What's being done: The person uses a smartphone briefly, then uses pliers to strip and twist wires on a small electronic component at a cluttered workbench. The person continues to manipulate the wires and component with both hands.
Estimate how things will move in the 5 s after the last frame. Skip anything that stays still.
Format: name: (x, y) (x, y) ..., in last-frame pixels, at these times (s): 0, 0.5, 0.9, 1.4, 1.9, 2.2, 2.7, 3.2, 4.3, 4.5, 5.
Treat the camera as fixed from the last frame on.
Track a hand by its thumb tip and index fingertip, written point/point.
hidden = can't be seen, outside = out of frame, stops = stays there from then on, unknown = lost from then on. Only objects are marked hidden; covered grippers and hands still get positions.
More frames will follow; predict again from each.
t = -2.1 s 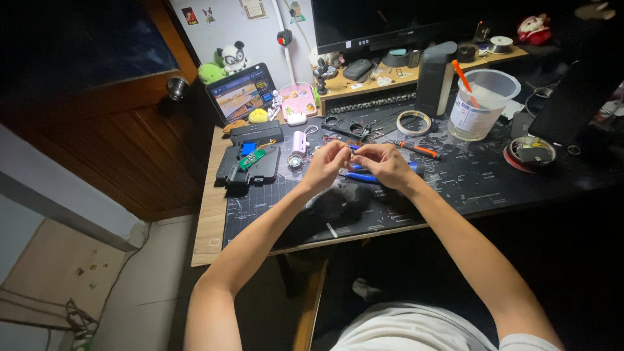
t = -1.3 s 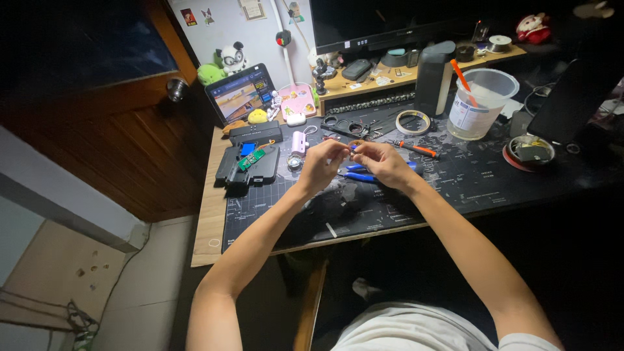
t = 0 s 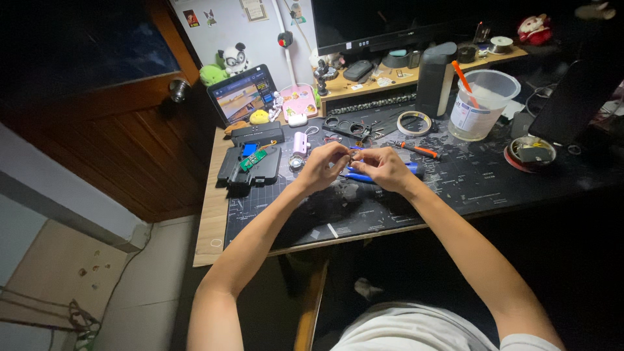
right hand: (351, 166)/(352, 169) (347, 162)/(345, 162) (352, 157)/(354, 164) (354, 161)/(353, 163) (352, 165)/(351, 165) (354, 166)/(351, 167) (352, 166)/(347, 165) (349, 164)/(346, 165) (365, 159)/(360, 162) stops

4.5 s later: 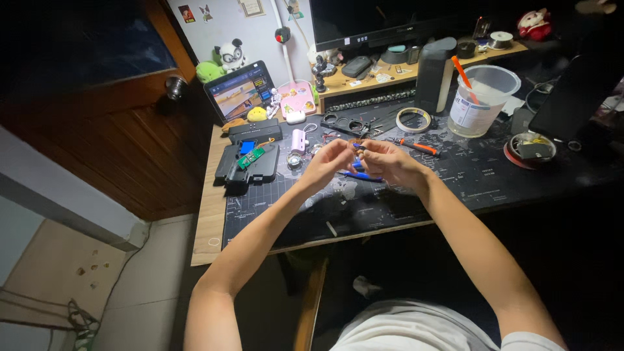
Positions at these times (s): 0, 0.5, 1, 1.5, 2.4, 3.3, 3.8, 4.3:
right hand: (364, 153)/(359, 156) (364, 155)/(360, 157) (364, 153)/(361, 156) (366, 149)/(362, 153) (364, 148)/(359, 155) (360, 151)/(356, 136) (357, 151)/(355, 143) (356, 151)/(354, 144)

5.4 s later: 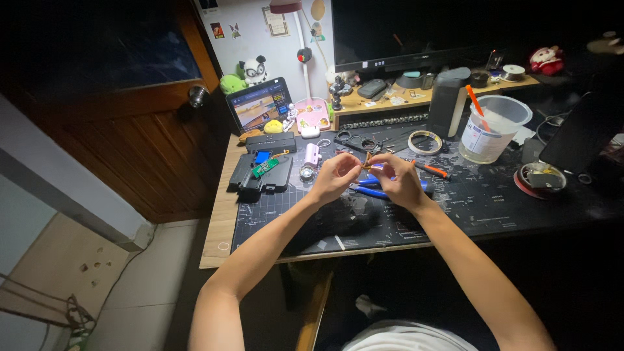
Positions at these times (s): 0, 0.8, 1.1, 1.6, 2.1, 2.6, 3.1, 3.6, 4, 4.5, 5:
small copper-wound ring component: (367, 167) (364, 168) (362, 170) (360, 169) (350, 164) (355, 160) (355, 162) (353, 164) (354, 164) (354, 166) (361, 166)
left hand: (363, 168)/(363, 166) (362, 171)/(365, 163) (360, 172)/(361, 167) (359, 170)/(357, 169) (349, 164)/(348, 170) (354, 163)/(353, 170) (355, 162)/(353, 175) (348, 158)/(351, 176) (352, 162)/(353, 176) (350, 161)/(353, 172) (338, 152)/(341, 163)
right hand: (367, 170)/(366, 163) (371, 172)/(365, 171) (365, 179)/(360, 175) (359, 175)/(359, 174) (351, 166)/(353, 173) (353, 164)/(354, 173) (356, 165)/(355, 174) (355, 166)/(351, 170) (357, 162)/(357, 175) (356, 162)/(354, 176) (368, 159)/(365, 170)

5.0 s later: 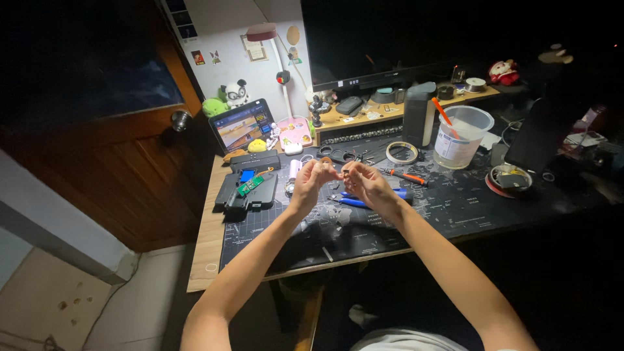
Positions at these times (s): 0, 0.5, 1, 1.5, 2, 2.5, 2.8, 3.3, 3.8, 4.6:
left hand: (321, 162)/(325, 173) (335, 181)/(328, 187) (327, 185)/(323, 182) (347, 184)/(346, 165) (342, 179)/(341, 172) (339, 178)/(341, 179) (338, 177)/(342, 178) (337, 177)/(340, 181) (335, 176)/(340, 179) (343, 180)/(349, 173)
right hand: (349, 167)/(348, 178) (354, 162)/(354, 168) (349, 166)/(349, 167) (345, 170)/(344, 170) (340, 175)/(341, 172) (344, 176)/(341, 175) (344, 176)/(341, 174) (344, 176)/(341, 177) (341, 179)/(342, 178) (346, 181)/(346, 179)

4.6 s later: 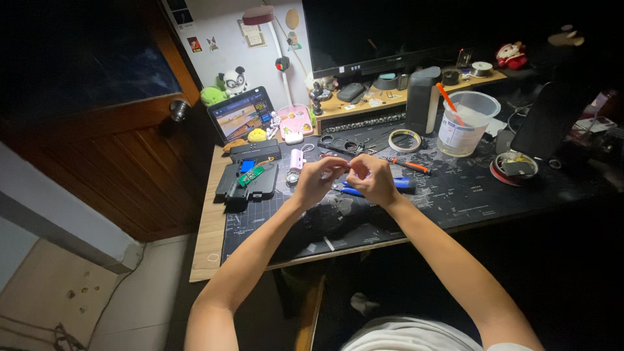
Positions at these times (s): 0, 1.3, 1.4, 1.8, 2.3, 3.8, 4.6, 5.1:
small copper-wound ring component: (349, 167) (333, 152) stops
blue-handled cutting pliers: (351, 190) (355, 163) (356, 163) (355, 163) (355, 163) (352, 166) stops
left hand: (345, 169)/(350, 162) (332, 156)/(332, 151) stops
right hand: (348, 170)/(348, 168) (350, 160)/(347, 152) (344, 165)/(351, 150) (342, 167)/(358, 168) (345, 165)/(362, 168) (341, 166)/(360, 169) (339, 166)/(355, 169) (340, 167)/(343, 165)

